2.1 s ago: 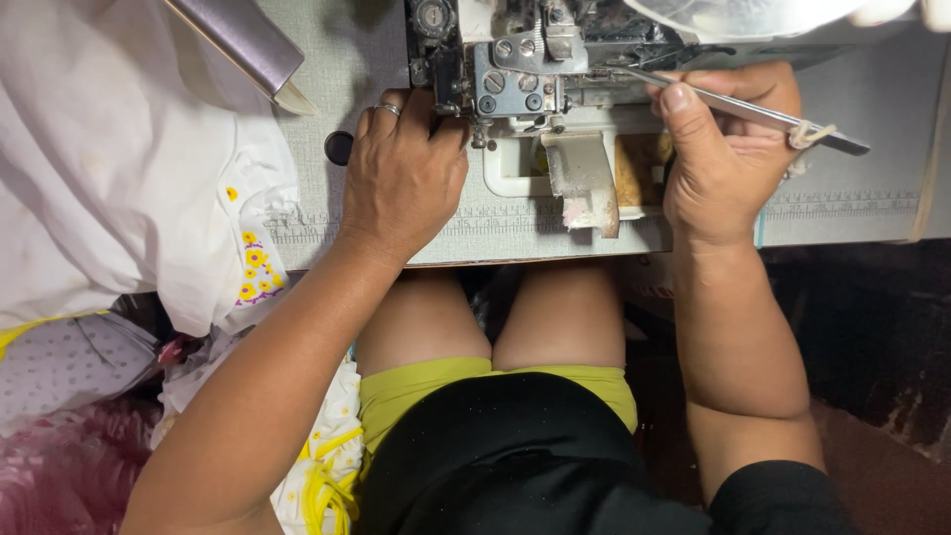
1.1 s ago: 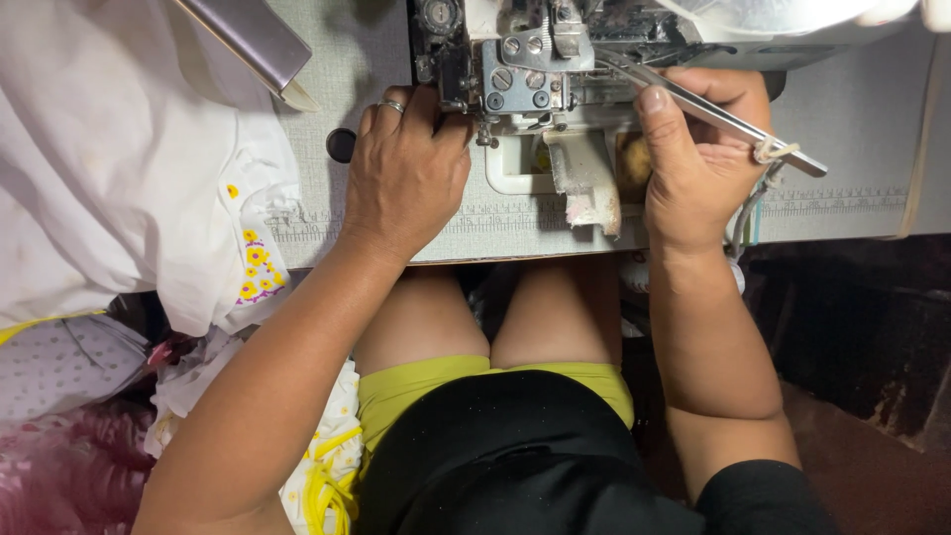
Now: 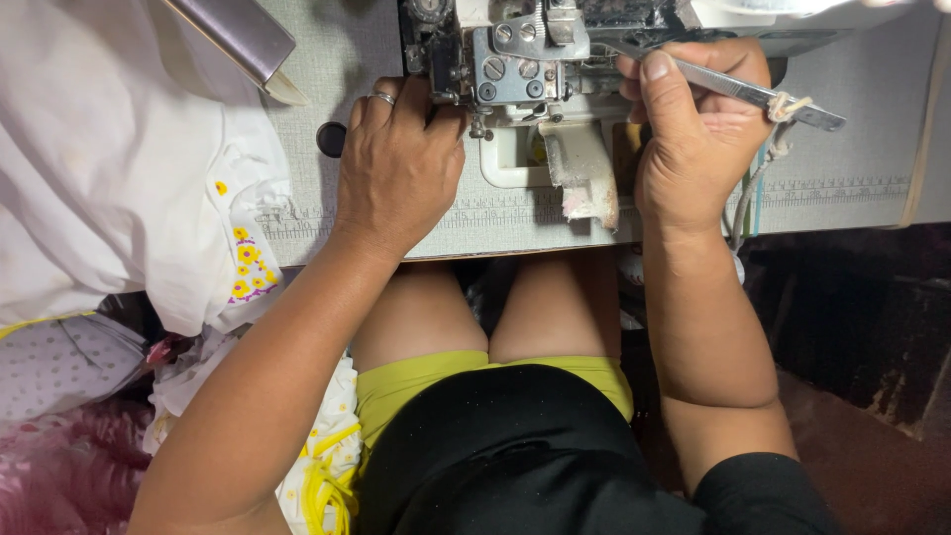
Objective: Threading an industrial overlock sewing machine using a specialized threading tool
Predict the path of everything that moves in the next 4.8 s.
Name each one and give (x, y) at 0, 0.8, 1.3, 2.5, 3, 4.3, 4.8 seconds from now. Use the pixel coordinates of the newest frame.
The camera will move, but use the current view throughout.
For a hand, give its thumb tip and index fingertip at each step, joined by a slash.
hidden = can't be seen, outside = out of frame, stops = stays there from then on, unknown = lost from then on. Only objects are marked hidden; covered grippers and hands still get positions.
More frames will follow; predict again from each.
metal threading tweezers: (724, 85) (734, 79) (739, 73) (730, 95) (747, 103) (702, 332) (566, 431)
left hand: (450, 134)/(452, 126) (449, 135)/(451, 124) (452, 135)/(454, 124) (433, 131)/(449, 121) (577, 85)/(603, 86) (532, 297)/(512, 253) (369, 274)/(389, 245)
right hand: (658, 52)/(681, 57) (658, 50)/(683, 60) (660, 41)/(682, 50) (664, 71)/(697, 76) (690, 82)/(720, 84) (730, 379)/(684, 312) (502, 409)/(469, 410)

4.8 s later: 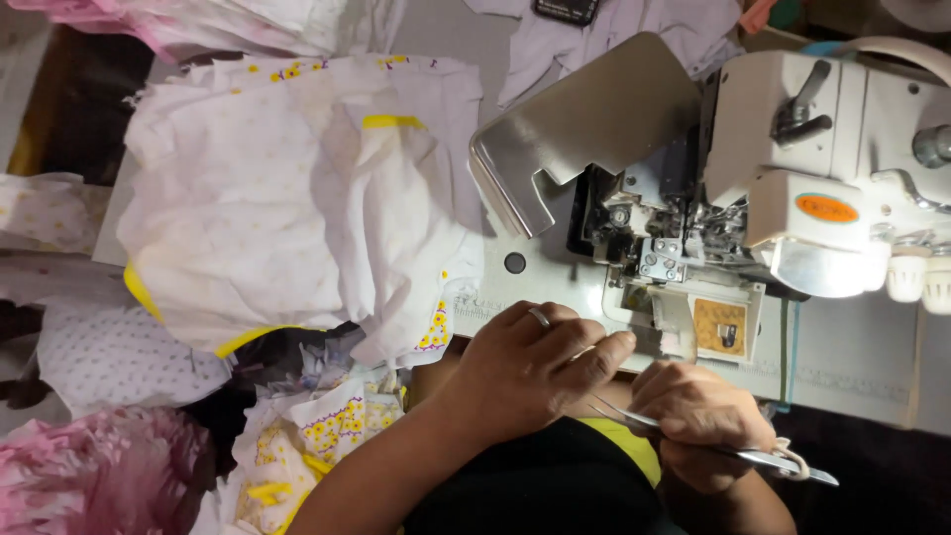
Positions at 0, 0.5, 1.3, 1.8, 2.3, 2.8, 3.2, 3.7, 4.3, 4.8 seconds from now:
metal threading tweezers: (716, 444) (742, 379) (766, 318) (767, 319) (780, 315) (775, 311) (771, 314) (762, 318) (817, 376) (755, 321)
left hand: (604, 349)/(627, 337) (576, 307)/(581, 300) (557, 292)/(560, 289) (574, 296)/(582, 288) (712, 273)/(711, 266) (701, 290)/(706, 303) (553, 285)/(547, 274) (544, 279)/(542, 271) (616, 333)/(610, 322) (549, 299)/(547, 290)
right hand: (671, 435)/(668, 423) (879, 452)/(860, 443) (708, 299)/(727, 294) (706, 288)/(716, 293) (718, 297)/(738, 297) (715, 292)/(736, 298) (709, 302)/(730, 296) (705, 318)/(726, 307) (748, 364)/(772, 352) (701, 309)/(709, 307)

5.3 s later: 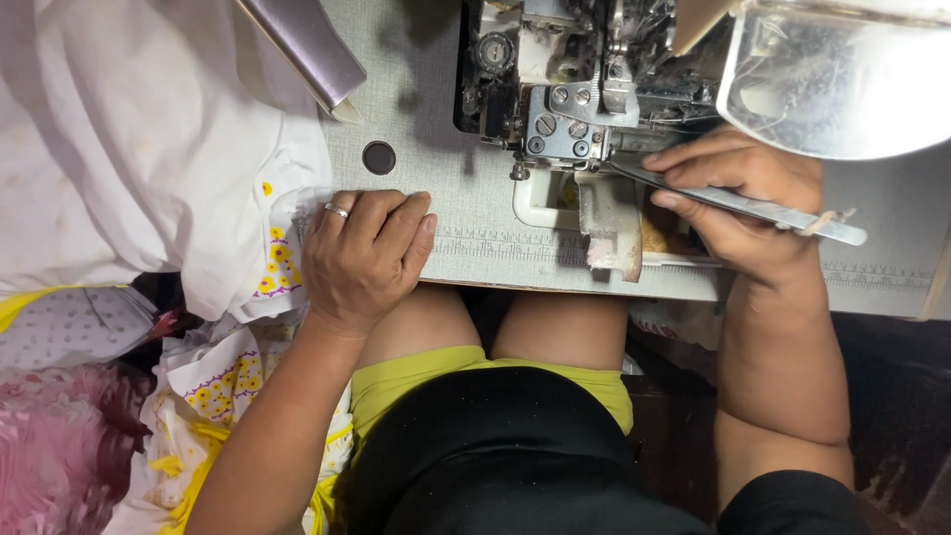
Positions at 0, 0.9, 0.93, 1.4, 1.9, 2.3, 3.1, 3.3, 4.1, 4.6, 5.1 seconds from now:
metal threading tweezers: (733, 202) (792, 165) (785, 166) (776, 174) (773, 171) (773, 175) (776, 172) (771, 172) (770, 180) (779, 197) (764, 206)
right hand: (647, 194)/(674, 182) (704, 124)/(691, 145) (700, 125)/(688, 146) (708, 131)/(712, 126) (702, 125)/(690, 136) (698, 123)/(684, 142) (698, 119)/(691, 140) (688, 125)/(684, 147) (688, 129)/(689, 144) (699, 141)/(749, 132) (682, 141)/(736, 124)

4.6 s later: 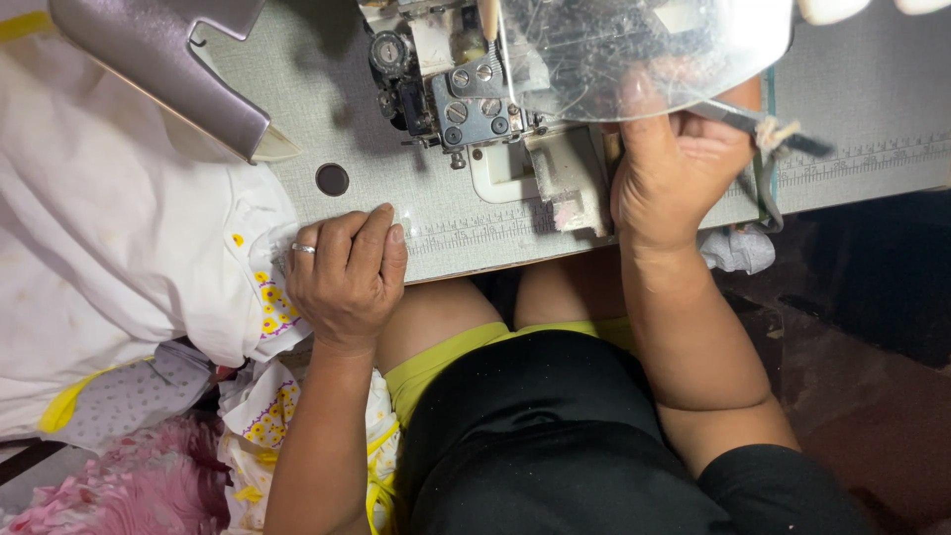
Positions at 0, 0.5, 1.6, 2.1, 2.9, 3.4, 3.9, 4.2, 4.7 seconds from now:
metal threading tweezers: (719, 111) (705, 125) (725, 95) (860, 108) hidden hidden hidden (725, 242) (657, 228)
left hand: (393, 225)/(389, 206) (392, 224)/(389, 207) (559, 98)/(561, 92) (547, 70)/(571, 109) (560, 128)/(565, 140) (562, 131)/(570, 143) (569, 136)/(557, 154) (553, 135)/(560, 131) (527, 124)/(554, 127)
right hand: (621, 74)/(671, 49) (603, 80)/(653, 46) (667, 73)/(700, 76) (810, 90)/(843, 84) (792, 103)/(783, 103) (914, 152)/(868, 148) (946, 218)/(863, 185) (684, 229)/(717, 206) (627, 221)/(660, 208)

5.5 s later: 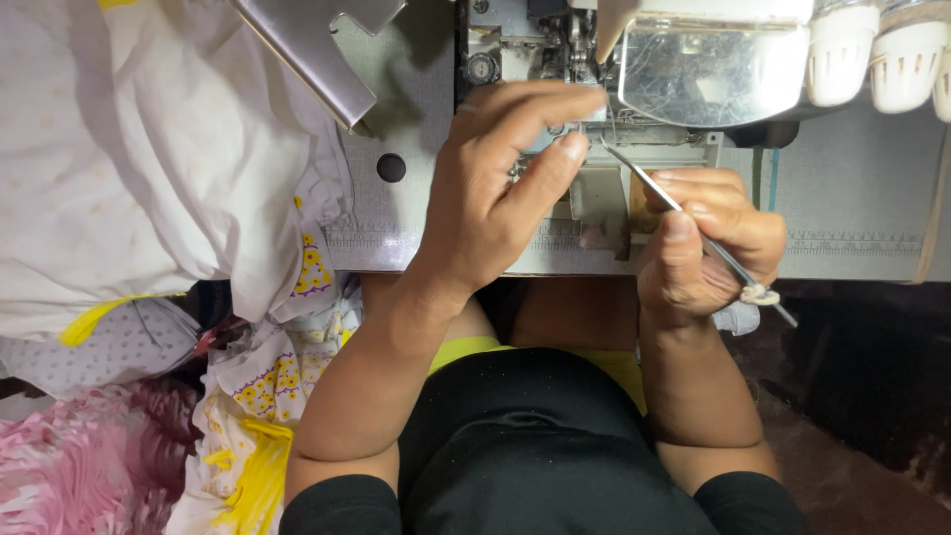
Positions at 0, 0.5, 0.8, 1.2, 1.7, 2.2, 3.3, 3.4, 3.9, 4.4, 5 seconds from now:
metal threading tweezers: (698, 232) (690, 195) (667, 185) (655, 180) (651, 180) (659, 181) (733, 186) (737, 191) (722, 205) (714, 207) (695, 200)
thin white thread: (611, 119) hidden hidden hidden hidden hidden (583, 123) (582, 124) (579, 124) (579, 126) hidden
left hand: (573, 142)/(597, 100) (449, 173)/(468, 154) (448, 165)/(463, 153) (449, 162)/(462, 153) (449, 163)/(462, 155) (449, 162)/(462, 154) (656, 133)/(636, 127) (639, 129)/(628, 136) (629, 137)/(624, 136) (635, 139)/(622, 143) (476, 153)/(479, 132)
right hand: (674, 214)/(699, 218) (654, 144)/(667, 158) (645, 126)/(651, 142) (635, 120)/(644, 136) (626, 122)/(637, 141) (630, 119)/(646, 132) (709, 166)/(718, 173) (712, 173)/(721, 176) (702, 197)/(713, 189) (690, 200)/(709, 192) (652, 144)/(663, 149)

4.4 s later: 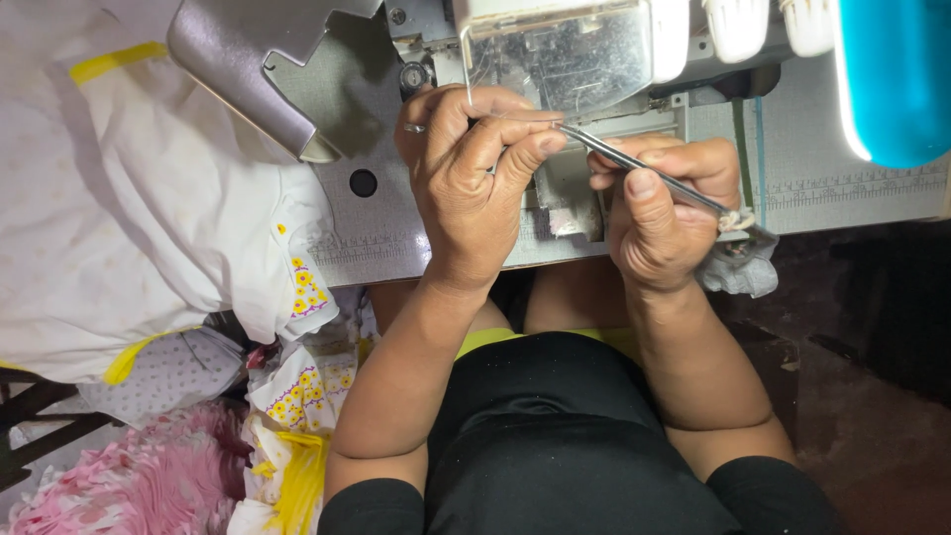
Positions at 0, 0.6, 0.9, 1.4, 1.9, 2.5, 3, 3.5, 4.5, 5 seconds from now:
metal threading tweezers: (663, 178) (645, 173) (639, 164) (639, 164) (632, 161) (631, 155) (635, 152) stops
left hand: (560, 124)/(553, 129) (418, 161)/(420, 139) (404, 166)/(403, 150) (410, 162)/(406, 150) (410, 162)/(404, 154) (414, 161)/(411, 150) (413, 163)/(406, 155) stops
right hand: (637, 175)/(657, 163) (591, 123)/(605, 125) (586, 113)/(599, 119) (585, 115)/(600, 119) (577, 116)/(597, 115) (585, 113)/(604, 114) (590, 118)/(611, 102) (587, 110)/(608, 108) stops

